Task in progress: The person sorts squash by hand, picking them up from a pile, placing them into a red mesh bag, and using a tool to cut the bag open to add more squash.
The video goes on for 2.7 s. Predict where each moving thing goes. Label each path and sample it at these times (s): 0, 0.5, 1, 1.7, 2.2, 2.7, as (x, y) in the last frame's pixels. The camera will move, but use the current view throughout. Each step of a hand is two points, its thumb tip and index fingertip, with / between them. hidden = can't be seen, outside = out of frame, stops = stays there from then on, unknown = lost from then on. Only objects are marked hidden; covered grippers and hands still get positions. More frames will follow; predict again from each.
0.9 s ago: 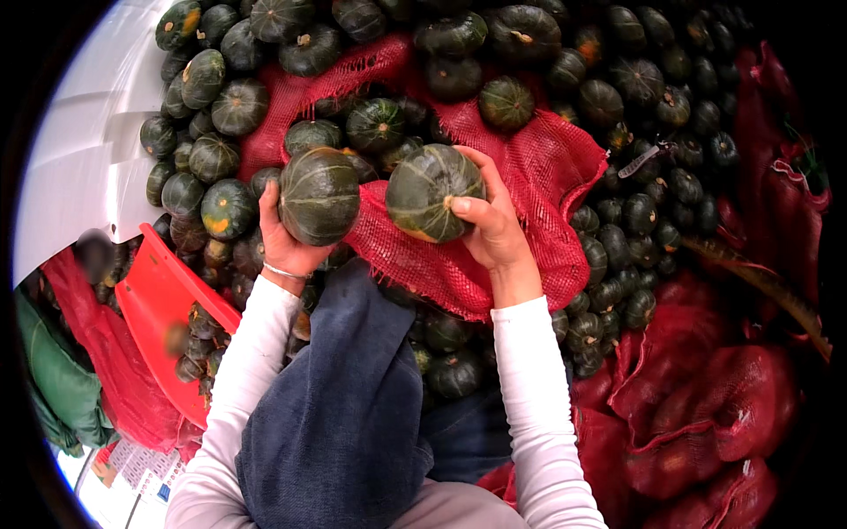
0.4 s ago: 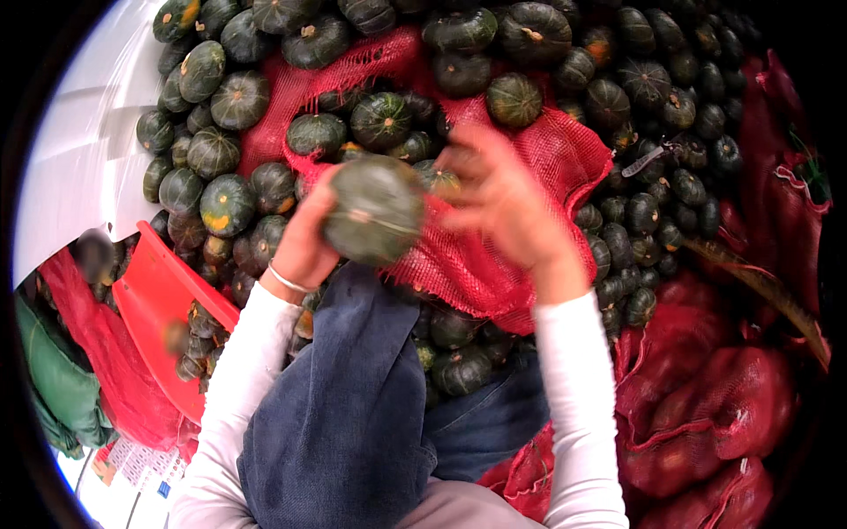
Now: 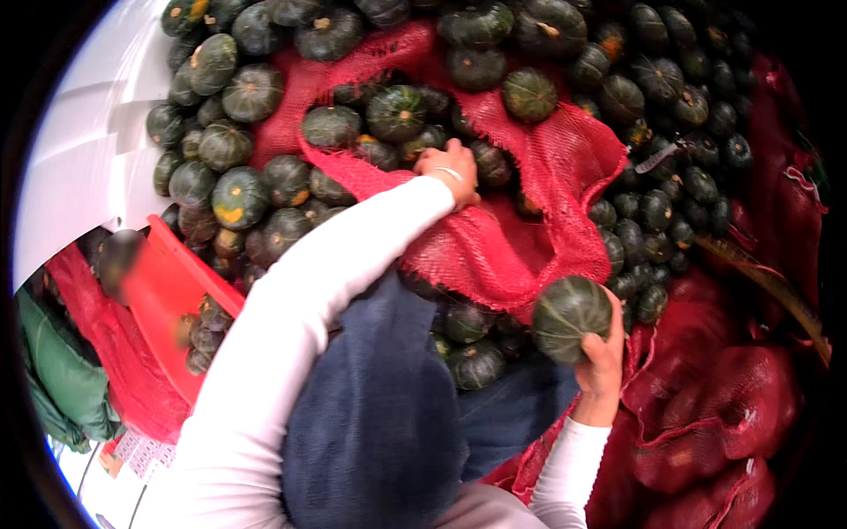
dark green squash with pale stripes: (572, 319) (572, 307) (568, 297) (393, 227) (399, 216) (364, 178)
round dark green squash: (396, 112) (404, 112) outside hidden hidden hidden
red mesh bag: (503, 218) (503, 218) (503, 218) (533, 190) (525, 193) (572, 181)
left hand: (473, 196)/(457, 158) (418, 100)/(428, 61) outside (344, 202)/(399, 184) (345, 187)/(408, 174) (320, 155)/(393, 146)
right hand: (588, 335)/(594, 283) (591, 322)/(592, 278) (605, 313)/(588, 265) (579, 136)/(589, 127) (501, 157)/(507, 140) (513, 200)/(501, 162)

